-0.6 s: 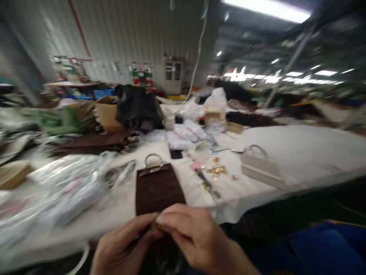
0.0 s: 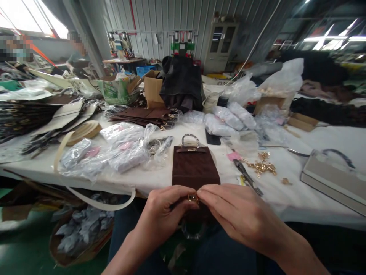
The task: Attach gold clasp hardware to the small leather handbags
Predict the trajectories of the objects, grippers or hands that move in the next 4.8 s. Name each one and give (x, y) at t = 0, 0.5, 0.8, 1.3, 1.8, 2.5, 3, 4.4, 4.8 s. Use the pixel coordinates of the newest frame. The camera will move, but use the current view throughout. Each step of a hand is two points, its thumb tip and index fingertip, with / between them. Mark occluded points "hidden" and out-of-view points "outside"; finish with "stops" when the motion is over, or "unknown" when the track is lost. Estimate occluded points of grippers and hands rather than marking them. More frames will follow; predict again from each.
gold clasp piece: (193, 199) (189, 206) (190, 210) (192, 212) (200, 216) (198, 221) (197, 218) (198, 217) (201, 215)
left hand: (193, 202)/(199, 197) (190, 209)/(199, 208) (191, 213)/(199, 214) (193, 215)/(199, 211) (201, 223)/(206, 215) (199, 222)/(208, 226) (197, 221)/(205, 223) (194, 218)/(201, 216) (197, 215)/(206, 216)
right hand: (210, 204)/(192, 198) (202, 208)/(192, 209) (199, 208)/(193, 214) (201, 210)/(196, 214) (207, 219)/(203, 212) (209, 224)/(204, 228) (208, 224)/(206, 227) (207, 221)/(203, 220) (208, 210)/(205, 220)

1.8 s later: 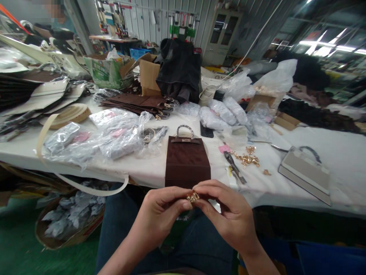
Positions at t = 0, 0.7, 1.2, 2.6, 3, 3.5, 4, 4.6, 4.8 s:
left hand: (193, 203)/(198, 196) (191, 203)/(199, 205) (189, 202)/(196, 203) (187, 199)/(193, 198) (189, 197)/(197, 197) (191, 192)/(191, 187) (191, 194)/(189, 185) (189, 194)/(192, 192) (190, 193)/(192, 193)
right hand: (199, 199)/(195, 194) (200, 204)/(196, 207) (199, 204)/(197, 206) (199, 201)/(195, 201) (200, 193)/(197, 201) (194, 198)/(195, 196) (199, 200)/(195, 194) (196, 197)/(192, 195) (197, 196)/(192, 195)

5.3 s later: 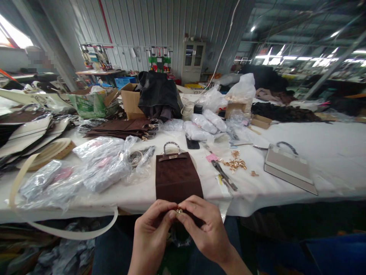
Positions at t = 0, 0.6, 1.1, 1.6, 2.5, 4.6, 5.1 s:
dark brown leather handbag: (178, 179) (178, 179) (179, 197) (178, 197) (177, 194) hidden (178, 194)
left hand: (177, 212)/(178, 210) (175, 208)/(175, 206) (167, 174)/(167, 167) (170, 167)/(164, 155) unknown
right hand: (181, 215)/(177, 217) (180, 210)/(176, 212) (178, 170)/(177, 170) (182, 159)/(181, 159) (192, 154)/(191, 155) unknown

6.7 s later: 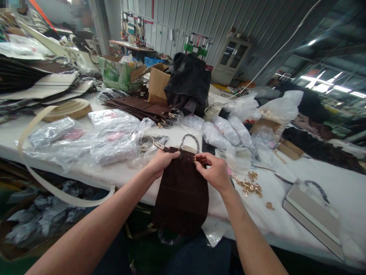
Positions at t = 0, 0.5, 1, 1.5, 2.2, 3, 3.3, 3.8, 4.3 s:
gold clasp piece: (194, 160) (190, 160) (188, 160) (188, 161) (187, 160) (188, 160) (188, 160) hidden hidden
left hand: (183, 153)/(179, 153) (182, 154)/(179, 155) (182, 154)/(178, 156) (181, 153)/(178, 156) (181, 154)/(179, 157) (181, 155)/(178, 160) (189, 156)/(185, 156) (193, 168)/(190, 158) (193, 167)/(189, 158)
right hand: (196, 161)/(195, 158) (194, 162)/(191, 161) (191, 163)/(188, 165) (190, 163)/(185, 167) (189, 163)/(187, 168) (187, 165)/(186, 168) (193, 163)/(190, 155) (193, 165)/(198, 162) (193, 166)/(194, 162)

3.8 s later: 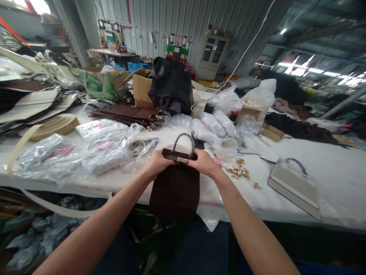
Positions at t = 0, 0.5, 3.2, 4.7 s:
right hand: (183, 161)/(187, 157) (182, 162)/(183, 159) (186, 177)/(196, 160) (249, 176)/(246, 172)

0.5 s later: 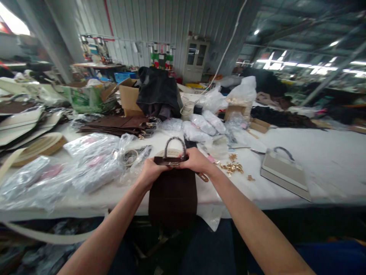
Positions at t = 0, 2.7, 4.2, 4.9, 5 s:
right hand: (172, 167)/(173, 163) (177, 181)/(185, 162) (237, 170)/(234, 167) (237, 171)/(236, 169) (239, 170)/(238, 165)

